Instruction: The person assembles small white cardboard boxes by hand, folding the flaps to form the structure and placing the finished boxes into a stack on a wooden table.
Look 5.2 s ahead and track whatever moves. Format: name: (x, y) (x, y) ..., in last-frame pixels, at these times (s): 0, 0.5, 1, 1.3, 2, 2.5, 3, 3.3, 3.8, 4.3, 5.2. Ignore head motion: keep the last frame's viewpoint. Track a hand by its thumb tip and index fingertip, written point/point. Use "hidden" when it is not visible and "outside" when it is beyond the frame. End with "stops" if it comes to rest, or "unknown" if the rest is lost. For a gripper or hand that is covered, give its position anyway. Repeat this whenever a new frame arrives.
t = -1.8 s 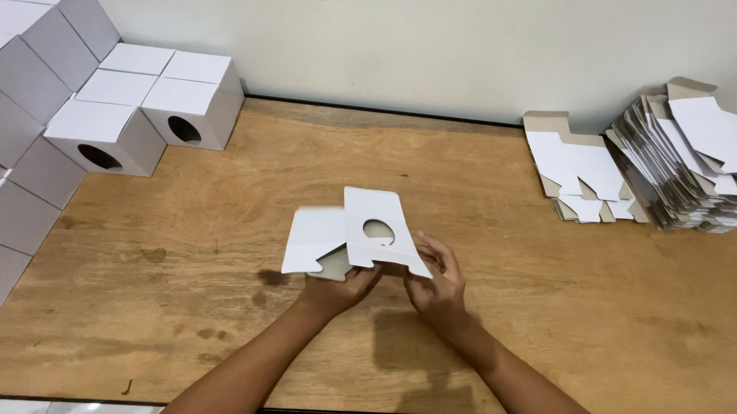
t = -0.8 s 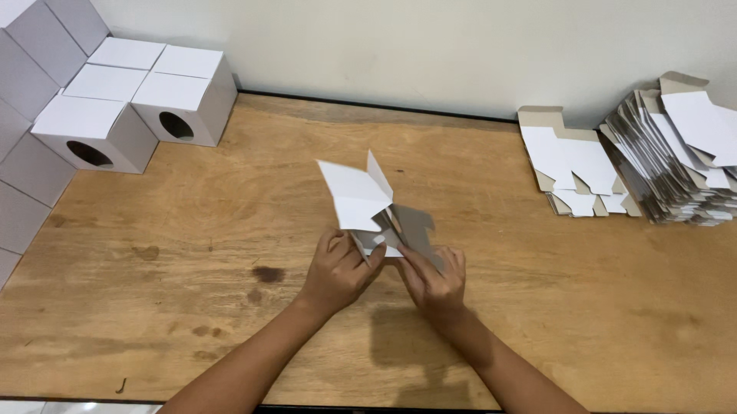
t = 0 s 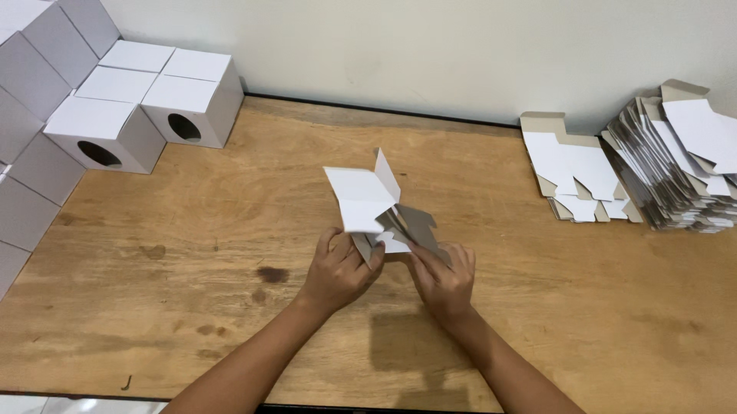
white cardboard box with round hole: (378, 214) (387, 210) (384, 206) (389, 205) (389, 227) (402, 235) (395, 247) (388, 240) (389, 231) (379, 237) (389, 241)
left hand: (377, 254)/(382, 249) (386, 256)/(383, 259) (377, 262)/(386, 239) (381, 258)/(394, 236) (363, 265)/(372, 226) (368, 276)/(388, 250) (366, 273)/(386, 267) (373, 271)/(375, 266) (363, 271)/(378, 258) (362, 272)/(377, 266) (379, 280)/(384, 277)
right hand: (413, 249)/(412, 247) (406, 252)/(415, 243) (405, 258)/(411, 249) (412, 253)/(416, 243) (417, 262)/(424, 254) (429, 278)/(437, 254) (436, 281)/(438, 260) (415, 296)/(426, 272) (441, 279)/(431, 283) (412, 271)/(411, 263) (399, 281)/(399, 278)

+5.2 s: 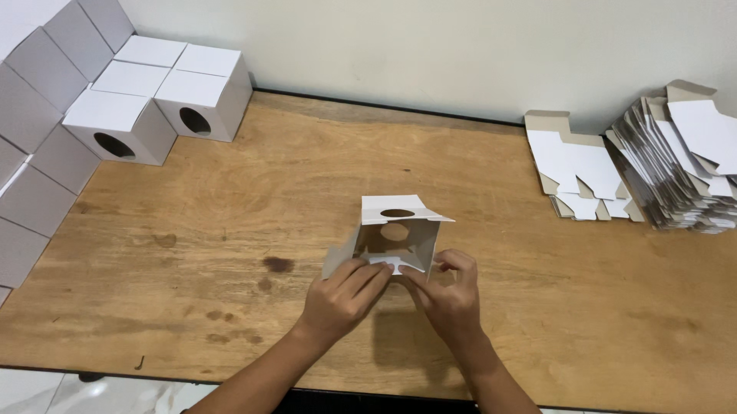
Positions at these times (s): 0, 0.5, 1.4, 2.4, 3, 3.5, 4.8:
white cardboard box with round hole: (393, 233) (392, 233) (392, 236) (406, 235) (399, 228) (409, 225) (396, 237)
left hand: (382, 269)/(387, 267) (382, 270)/(384, 269) (381, 277)/(386, 273) (380, 269)/(376, 266) (388, 278)/(384, 281) (396, 304)/(381, 269) (364, 269)/(380, 260)
right hand: (402, 272)/(402, 268) (411, 267)/(406, 264) (401, 274)/(402, 270) (412, 266)/(417, 263) (415, 265)/(425, 248) (439, 263)/(433, 258) (448, 263)/(434, 236)

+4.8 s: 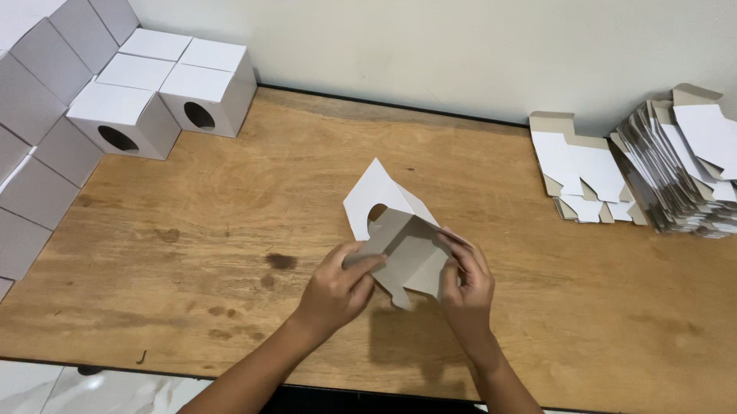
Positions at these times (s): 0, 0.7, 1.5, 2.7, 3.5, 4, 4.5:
white cardboard box with round hole: (400, 236) (403, 232) (408, 221) (410, 217) (405, 225) (403, 230) (404, 232)
left hand: (367, 267)/(384, 258) (397, 289)/(368, 255) (375, 265)/(383, 254) (377, 268)/(386, 247) (384, 272)/(400, 262) (386, 277)/(395, 267) (394, 287)/(398, 272)
right hand: (452, 262)/(438, 236) (450, 262)/(444, 268) (455, 256)/(448, 245) (424, 263)/(428, 266) (405, 278)/(399, 258) (405, 279)/(407, 264) (412, 276)/(401, 257)

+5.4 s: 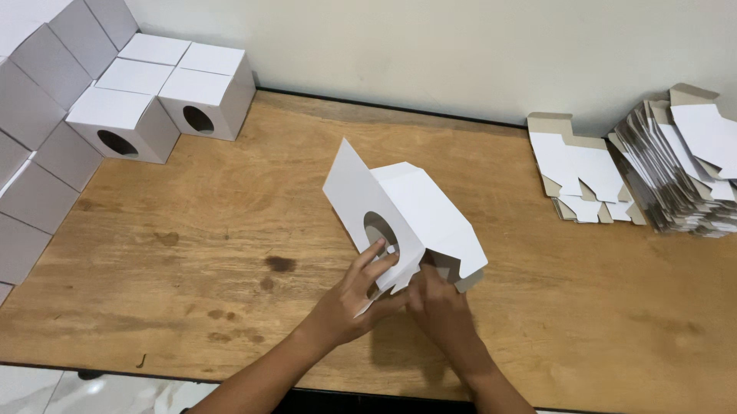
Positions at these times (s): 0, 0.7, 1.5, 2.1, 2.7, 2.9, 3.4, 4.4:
white cardboard box with round hole: (405, 224) (402, 225) (378, 231) (377, 239) (375, 238) (379, 238) (383, 242) (376, 245)
left hand: (401, 305)/(396, 256) (401, 306)/(417, 291) (378, 272)/(375, 244) (389, 286)/(363, 240) (365, 278)/(354, 235) (391, 284)/(350, 228) (382, 279)/(349, 225) (383, 282)/(339, 225)
right hand: (418, 288)/(419, 279) (405, 291)/(431, 265) (385, 299)/(401, 260) (388, 297)/(407, 269) (383, 297)/(396, 268) (387, 296)/(424, 248) (419, 271)/(448, 242) (419, 269)/(416, 263)

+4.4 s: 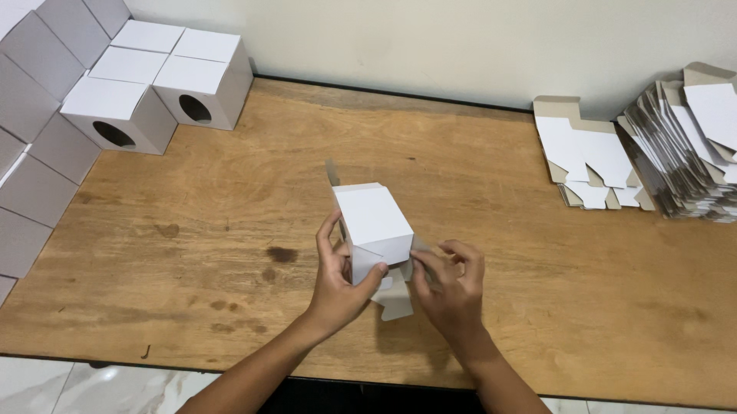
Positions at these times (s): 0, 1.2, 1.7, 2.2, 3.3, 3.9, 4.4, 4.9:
white cardboard box with round hole: (377, 235) (385, 238) (389, 237) (393, 237) (388, 237) (390, 237) (389, 233) (388, 223)
left hand: (384, 272)/(339, 215) (393, 273)/(348, 216) (388, 272)/(353, 216) (388, 271)/(357, 218) (385, 269)/(353, 216) (388, 267)/(355, 213) (386, 263)/(357, 212) (380, 258)/(350, 210)
right hand: (421, 259)/(417, 253) (398, 271)/(415, 273) (403, 268)/(424, 279) (407, 266)/(430, 276) (400, 270)/(417, 269) (404, 268)/(418, 271) (410, 268)/(413, 268) (419, 265)/(418, 254)

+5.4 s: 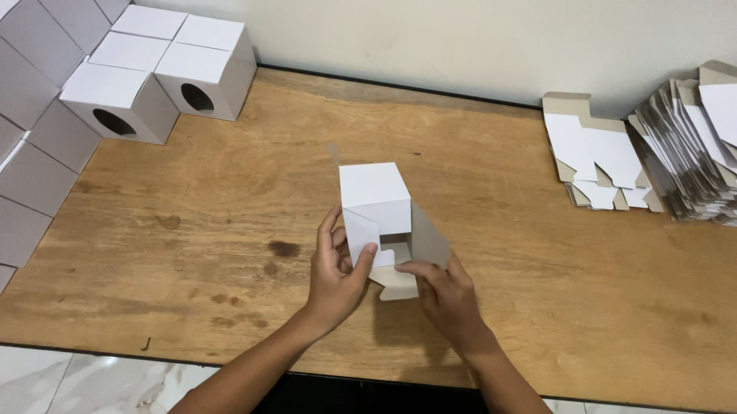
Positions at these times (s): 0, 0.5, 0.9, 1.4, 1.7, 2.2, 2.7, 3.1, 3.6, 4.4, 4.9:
white cardboard box with round hole: (379, 217) (393, 221) (399, 225) (394, 223) (396, 225) (396, 224) (400, 226) (398, 226) (396, 223) (392, 219) (384, 220)
left hand: (373, 246)/(340, 204) (389, 265)/(358, 209) (396, 273)/(362, 211) (392, 266)/(358, 211) (394, 268)/(360, 211) (394, 268)/(360, 210) (394, 270)/(363, 213) (393, 268)/(361, 213) (392, 265)/(362, 210) (389, 262)/(355, 206) (384, 259)/(349, 209)
right hand: (420, 270)/(402, 267) (408, 272)/(418, 259) (411, 266)/(422, 267) (420, 264)/(422, 255) (425, 265)/(423, 259) (415, 267)/(424, 261) (408, 268)/(429, 272) (410, 268)/(429, 274) (427, 264)/(422, 261) (417, 267)/(410, 249) (399, 280)/(412, 253)

